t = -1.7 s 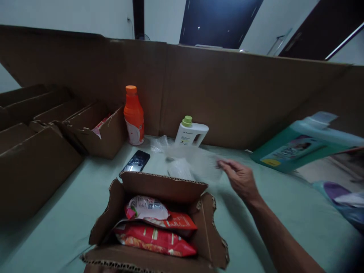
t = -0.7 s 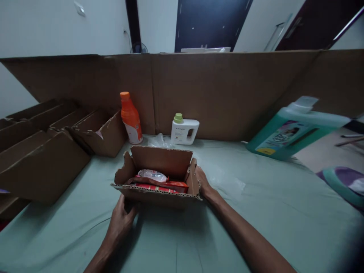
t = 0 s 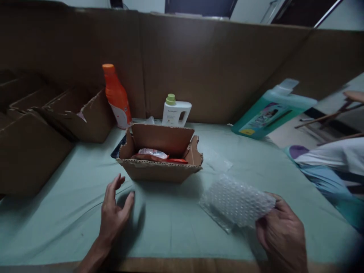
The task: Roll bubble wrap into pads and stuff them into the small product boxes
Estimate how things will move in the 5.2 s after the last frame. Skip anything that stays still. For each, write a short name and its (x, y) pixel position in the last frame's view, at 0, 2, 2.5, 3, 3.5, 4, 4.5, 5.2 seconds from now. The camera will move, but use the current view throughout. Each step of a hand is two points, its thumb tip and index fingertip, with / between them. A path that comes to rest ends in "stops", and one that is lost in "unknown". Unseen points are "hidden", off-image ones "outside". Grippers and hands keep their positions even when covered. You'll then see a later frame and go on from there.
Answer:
bubble wrap sheet: (219, 212) (143, 215) (143, 219) (137, 189) (169, 231) (169, 216) (175, 214) hidden
bubble wrap sheet: (242, 201) (180, 210) (225, 202) (225, 202) (225, 202) (225, 202) (230, 215) (173, 226)
left hand: (133, 192)/(124, 174) (132, 206)/(131, 189) (131, 202)/(135, 205) (124, 199)/(119, 185) (148, 240)/(147, 211) (119, 220)/(117, 209) (175, 235)/(176, 210) (130, 228)/(135, 200)
right hand: (254, 196)/(257, 196) (188, 210)/(185, 195) (236, 171)/(234, 166) (175, 235)/(170, 189) (177, 214)/(171, 210) (213, 211)/(198, 208) (242, 203)/(237, 188) (210, 204)/(204, 199)

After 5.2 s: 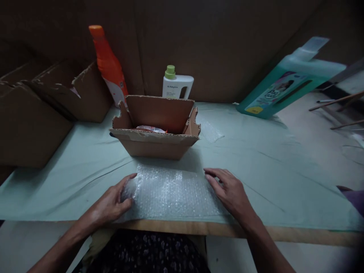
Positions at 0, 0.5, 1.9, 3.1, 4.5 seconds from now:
open cardboard box with red snack packets: (156, 129) (156, 129) (180, 116) (167, 111) (167, 111)
bubble wrap sheet: (171, 194) (171, 186) (171, 197) (180, 200) (162, 186)
left hand: (130, 195)/(135, 173) (136, 189)/(137, 164) (154, 142)/(149, 122) (142, 156)/(145, 158) (153, 204)/(155, 186)
right hand: (207, 175)/(202, 172) (210, 176)/(209, 173) (189, 139)/(195, 138) (200, 210)/(197, 201) (170, 198)/(165, 190)

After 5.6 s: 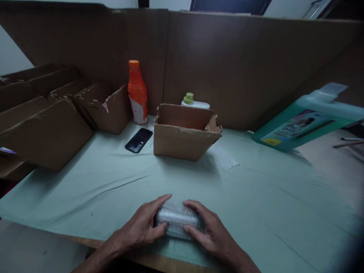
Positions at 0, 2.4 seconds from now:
open cardboard box with red snack packets: (185, 133) (189, 182)
right hand: (185, 225)/(180, 208) (214, 179)/(216, 160)

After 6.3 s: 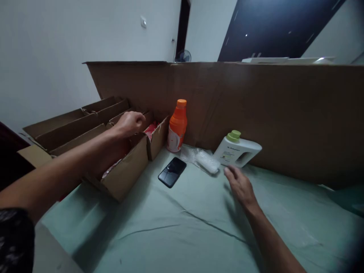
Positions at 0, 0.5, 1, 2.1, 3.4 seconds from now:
folded bubble wrap piece: hidden hidden (195, 126) (199, 152) (199, 152)
left hand: (141, 123)/(146, 124) (150, 133)/(147, 132) (159, 101)/(161, 103) unknown
right hand: (222, 167)/(224, 164) (211, 189)/(208, 187) (193, 135)/(196, 123) (201, 173)/(199, 170) (183, 163)/(184, 159)

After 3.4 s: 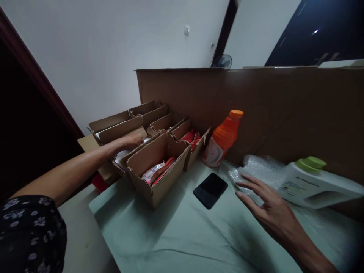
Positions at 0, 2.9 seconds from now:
right hand: (237, 191)/(235, 185) (242, 185)/(266, 159)

